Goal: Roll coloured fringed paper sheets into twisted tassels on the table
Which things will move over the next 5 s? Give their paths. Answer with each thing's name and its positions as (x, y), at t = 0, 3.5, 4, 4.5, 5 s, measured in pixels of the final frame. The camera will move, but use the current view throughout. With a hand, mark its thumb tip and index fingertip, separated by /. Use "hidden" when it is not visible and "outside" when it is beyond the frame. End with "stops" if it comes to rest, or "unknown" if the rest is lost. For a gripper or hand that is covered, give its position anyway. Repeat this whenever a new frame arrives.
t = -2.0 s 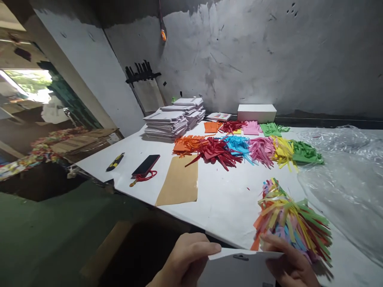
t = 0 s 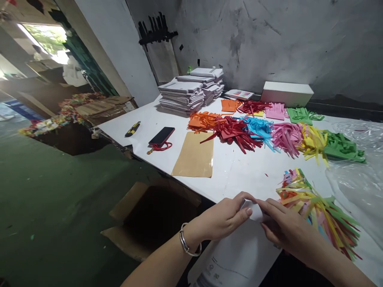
white printed packaging box: (236, 254) (173, 209) (170, 209) (170, 207) (173, 206)
tan sheet of clear round stickers: (195, 155) (199, 169) (197, 164) stops
left hand: (254, 210)/(258, 206) (185, 189)/(182, 206) (184, 184)/(181, 207) stops

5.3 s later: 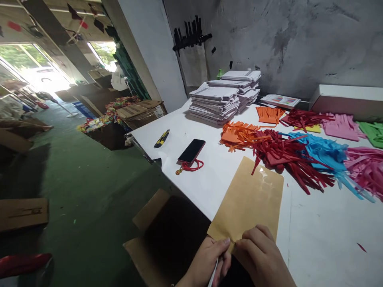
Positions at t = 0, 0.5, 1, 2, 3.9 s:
white printed packaging box: (213, 274) (216, 278) outside hidden (327, 258)
tan sheet of clear round stickers: (250, 205) (249, 212) (265, 231) stops
left hand: (230, 233)/(226, 273) (224, 225)/(220, 263) outside outside (242, 266)/(211, 223)
right hand: (239, 243)/(238, 251) (258, 263)/(261, 270) unknown

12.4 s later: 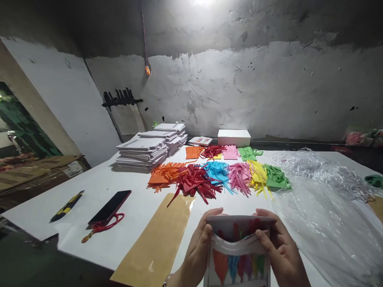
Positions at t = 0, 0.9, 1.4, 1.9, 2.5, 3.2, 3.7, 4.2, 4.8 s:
white printed packaging box: (238, 255) outside outside outside outside outside outside outside outside
left hand: (207, 224)/(221, 214) outside/(197, 277) outside outside outside outside outside outside outside

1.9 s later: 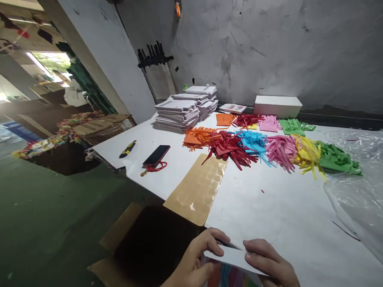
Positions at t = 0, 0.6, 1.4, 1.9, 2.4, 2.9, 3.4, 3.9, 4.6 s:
white printed packaging box: (232, 269) (231, 272) (232, 278) (231, 271) (248, 275) (253, 276) (251, 277) (250, 278) (250, 281)
left hand: (221, 264)/(221, 260) (224, 257)/(223, 254) (232, 271)/(226, 229) outside/(233, 234) (236, 258)/(236, 245) (277, 278)/(276, 283) (282, 282)/(278, 284) (277, 281)/(279, 286) outside/(268, 286)
right hand: (258, 269)/(248, 259) (251, 268)/(240, 252) (240, 272)/(224, 276) (251, 285)/(240, 283) (270, 275)/(258, 280) (277, 277)/outside (282, 278)/outside (282, 279)/outside (283, 284)/outside

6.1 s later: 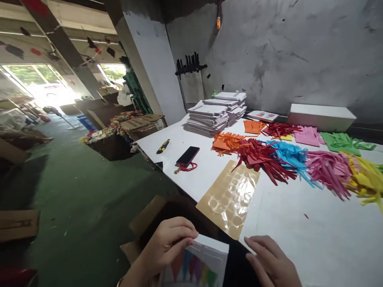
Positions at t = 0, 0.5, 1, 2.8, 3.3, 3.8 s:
white printed packaging box: (196, 263) (197, 249) (199, 254) (204, 268) outside outside
tan sheet of clear round stickers: (231, 198) (230, 199) (229, 201) (239, 201) stops
left hand: (195, 238)/(202, 242) (214, 230)/(214, 239) (219, 228)/(214, 250) (208, 250)/(209, 240) outside outside

